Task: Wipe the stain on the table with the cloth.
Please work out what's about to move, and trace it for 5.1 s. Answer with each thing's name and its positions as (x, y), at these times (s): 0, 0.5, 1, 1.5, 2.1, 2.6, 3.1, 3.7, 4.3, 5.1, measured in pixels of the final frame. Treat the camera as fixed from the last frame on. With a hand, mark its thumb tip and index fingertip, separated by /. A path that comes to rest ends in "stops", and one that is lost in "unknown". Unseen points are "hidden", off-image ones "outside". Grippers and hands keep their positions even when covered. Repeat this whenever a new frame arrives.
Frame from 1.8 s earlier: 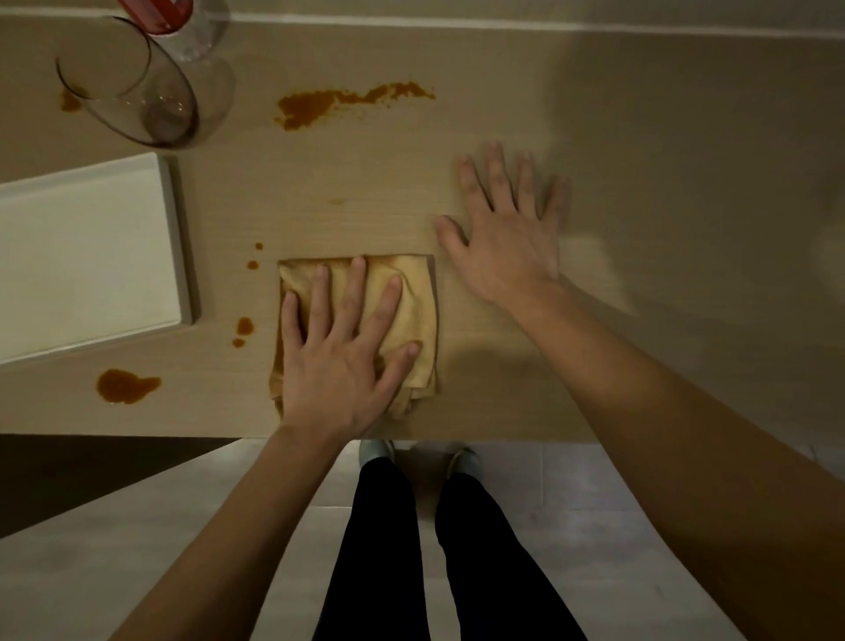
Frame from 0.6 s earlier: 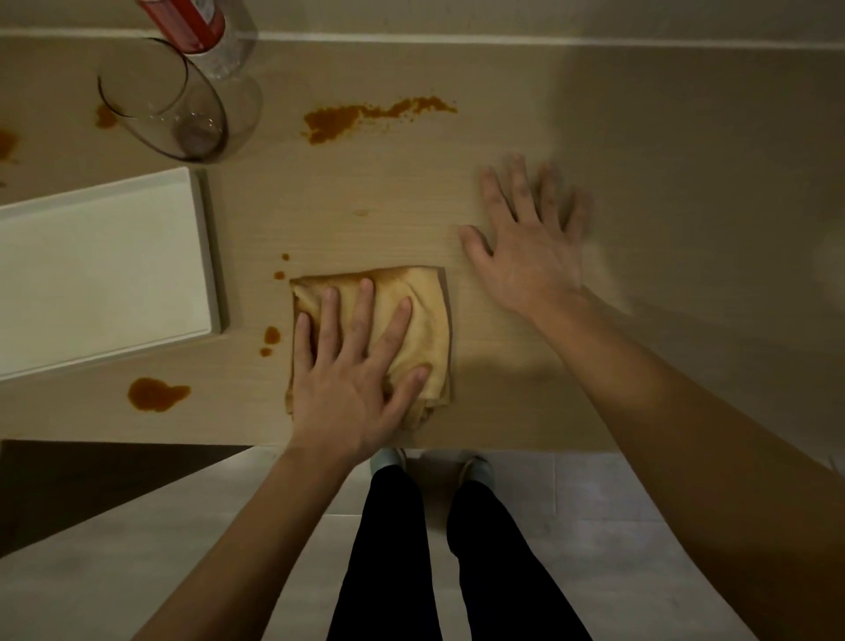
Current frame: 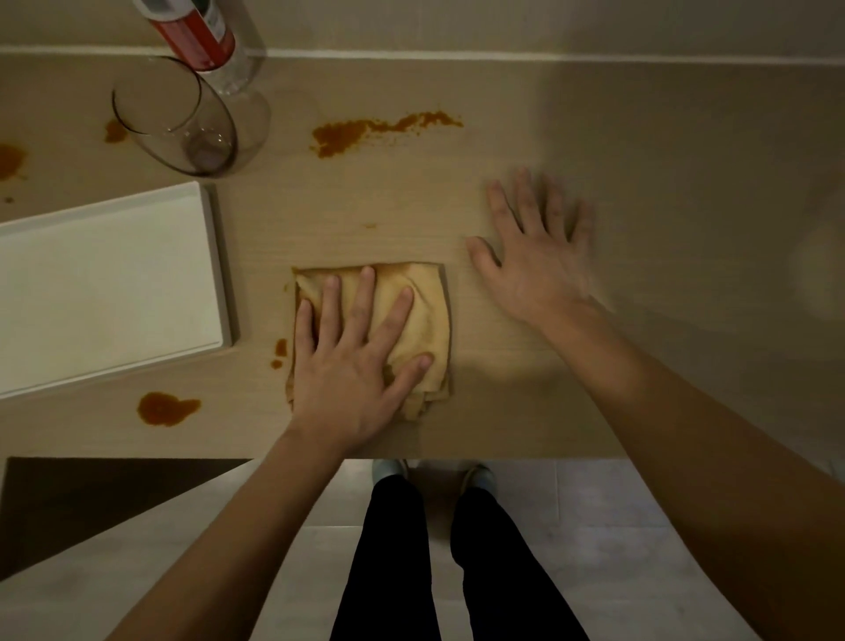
stained yellow cloth: (370, 340) (384, 269) (420, 173) (404, 191) (411, 166) (393, 143) (373, 129) (366, 144) (371, 186) (395, 152)
left hand: (423, 356)/(401, 288) (434, 287)/(412, 225) (466, 177)/(453, 128) (452, 199)/(435, 147) (455, 177)/(433, 127) (437, 152)/(411, 103) (416, 140)/(394, 90) (412, 157)/(391, 105) (415, 201)/(397, 148) (447, 169)/(434, 116)

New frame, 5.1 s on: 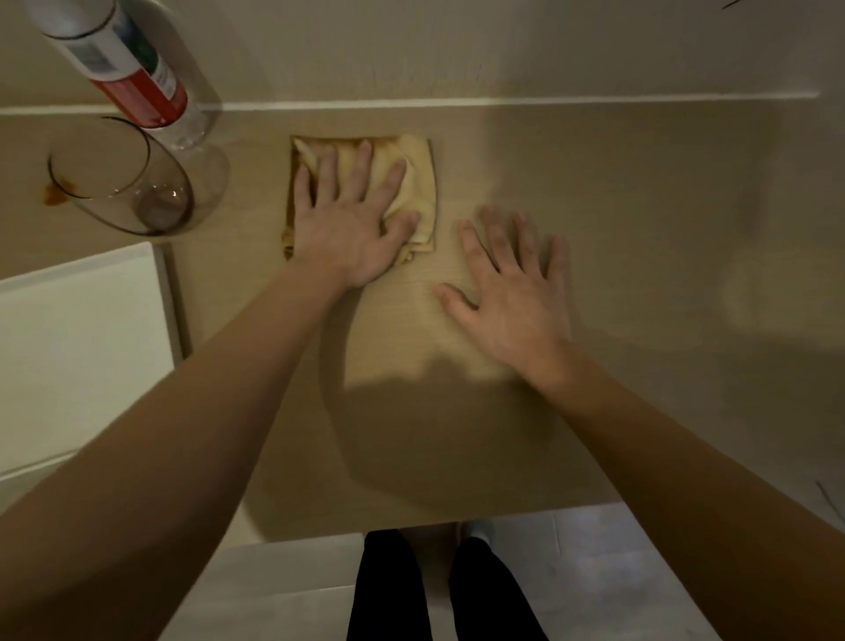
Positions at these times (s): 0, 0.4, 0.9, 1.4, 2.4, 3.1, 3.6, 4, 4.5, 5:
stained yellow cloth: (362, 198) (355, 300) (332, 377) (315, 376) (277, 463) (265, 497) (171, 518) (138, 526) (85, 532) (172, 521)
left hand: (417, 213)/(399, 161) (404, 313)/(385, 252) (383, 390)/(363, 325) (373, 390)/(345, 314) (328, 487)/(312, 409) (322, 520)/(303, 445) (228, 550)/(208, 473) (211, 545)/(193, 471) (151, 549)/(139, 474) (217, 547)/(205, 473)
right hand: (440, 282)/(467, 221) (441, 281)/(467, 221) (445, 280)/(468, 220) (430, 291)/(454, 230) (372, 353)/(384, 290) (360, 341)/(375, 282) (338, 348)/(350, 289) (314, 356)/(327, 297) (304, 372)/(319, 308) (295, 384)/(312, 315)

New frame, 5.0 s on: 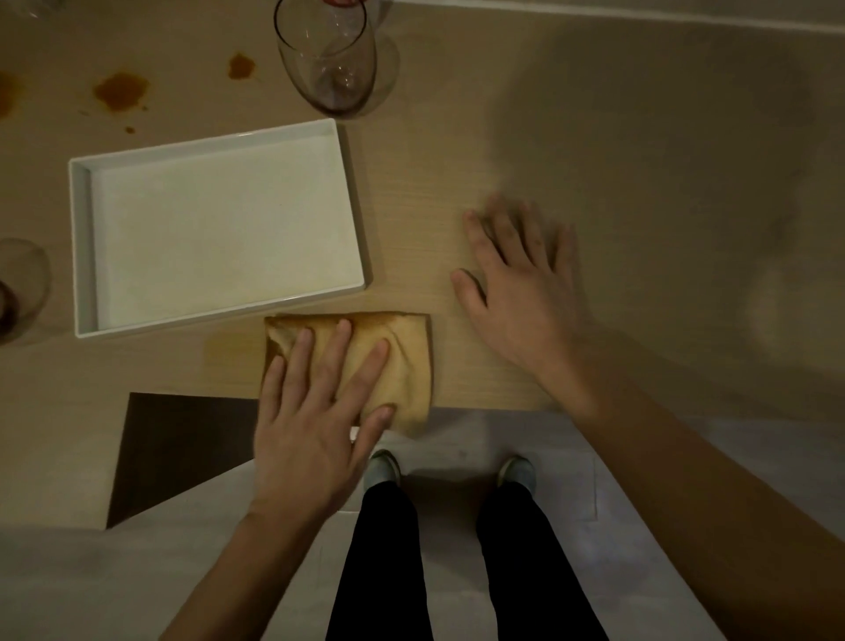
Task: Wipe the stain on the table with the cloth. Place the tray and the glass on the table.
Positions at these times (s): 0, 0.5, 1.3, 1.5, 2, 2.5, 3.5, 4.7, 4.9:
stained yellow cloth: (349, 374) (402, 369) (494, 289) stops
white rectangular tray: (214, 227) (214, 227) (214, 227) (214, 227) (214, 227) (223, 229) (482, 199) (564, 81) (566, 80)
left hand: (381, 406)/(369, 342) (449, 387)/(447, 327) (535, 278)/(521, 219) (390, 257)/(376, 192) (113, 258)/(74, 190) (141, 282)/(108, 211) (377, 203)/(376, 145) (454, 84)/(471, 32) (452, 94)/(469, 34)
right hand: (458, 271)/(475, 210) (501, 252)/(519, 205) (563, 228)/(581, 179) (493, 225)/(508, 168) (335, 223)/(342, 162) (358, 222)/(342, 154) (628, 207)/(629, 146) (681, 103)/(683, 43) (683, 100)/(683, 39)

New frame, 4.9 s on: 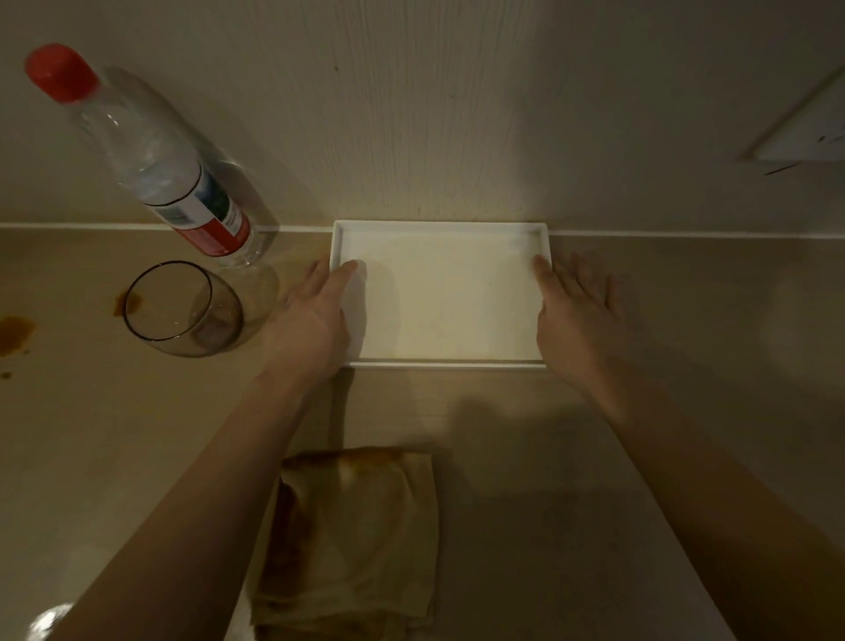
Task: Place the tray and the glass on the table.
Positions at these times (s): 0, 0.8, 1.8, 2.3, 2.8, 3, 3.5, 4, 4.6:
tinted stemless glass: (182, 309) (182, 309) (201, 304) (299, 279) (371, 252) (366, 242) (364, 232) stops
left hand: (332, 312)/(346, 259) (169, 434)/(152, 384) (190, 352)/(161, 285) (286, 327)/(256, 249) (356, 293)/(331, 219) (354, 283)/(327, 215) (352, 269)/(321, 216) (265, 356)/(242, 294) (62, 455)/(43, 375)
right hand: (553, 308)/(546, 254) (356, 360)/(376, 300) (204, 346)/(252, 282) (302, 323)/(351, 270) (378, 290)/(414, 249) (375, 280)/(413, 241) (367, 271)/(413, 216) (311, 324)/(366, 267) (107, 435)/(151, 356)

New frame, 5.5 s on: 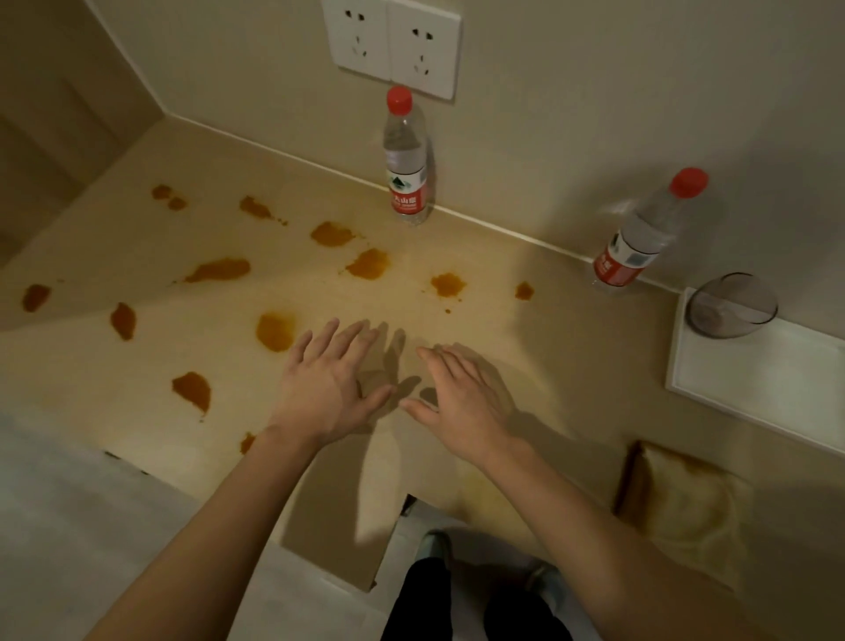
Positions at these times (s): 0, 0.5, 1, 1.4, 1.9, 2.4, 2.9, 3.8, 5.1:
tinted stemless glass: (326, 397) (326, 397) (329, 392) (393, 381) (559, 381) (707, 391) (782, 389) (785, 354) (797, 330)
left hand: (393, 380)/(373, 324) (330, 440)/(303, 352) (321, 429)/(300, 357) (383, 419)/(369, 344) (549, 416)/(543, 346) (693, 421)/(701, 353) (765, 414)/(766, 345) (734, 393)/(723, 346) (659, 414)/(658, 363)
right hand: (400, 395)/(420, 345) (341, 428)/(363, 364) (333, 423)/(354, 356) (396, 416)/(418, 348) (571, 421)/(592, 357) (714, 428)/(748, 370) (792, 424)/(823, 370) (781, 385)/(821, 346) (764, 389)/(821, 362)

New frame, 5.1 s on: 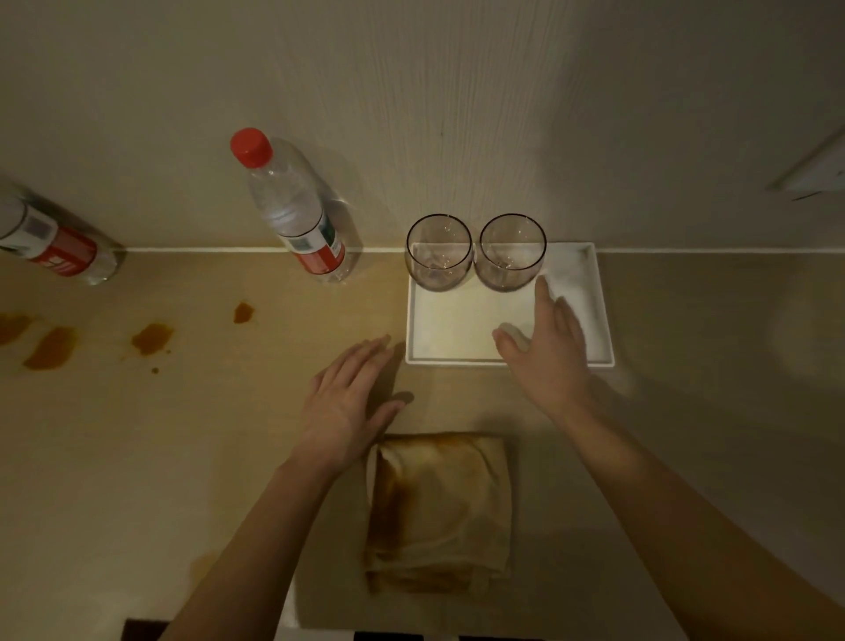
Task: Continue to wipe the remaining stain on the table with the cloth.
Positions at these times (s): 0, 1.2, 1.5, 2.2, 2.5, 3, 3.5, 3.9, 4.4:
stained yellow cloth: (438, 511) (442, 504) (397, 487) (362, 477) (269, 493) (279, 488) (251, 497) (216, 438) (260, 419)
left hand: (399, 400)/(387, 343) (291, 474)/(281, 413) (271, 476)/(263, 413) (225, 445)/(220, 389) (181, 460)/(179, 403) (157, 463)/(159, 405) (138, 449)/(146, 393) (109, 452)/(113, 388) (87, 454)/(95, 388)
right hand: (498, 328)/(545, 278) (379, 490)/(407, 436) (333, 477)/(359, 421) (301, 467)/(334, 414) (209, 484)/(245, 428) (224, 482)/(251, 427) (195, 495)/(228, 435) (158, 430)/(205, 377) (212, 408)/(252, 361)

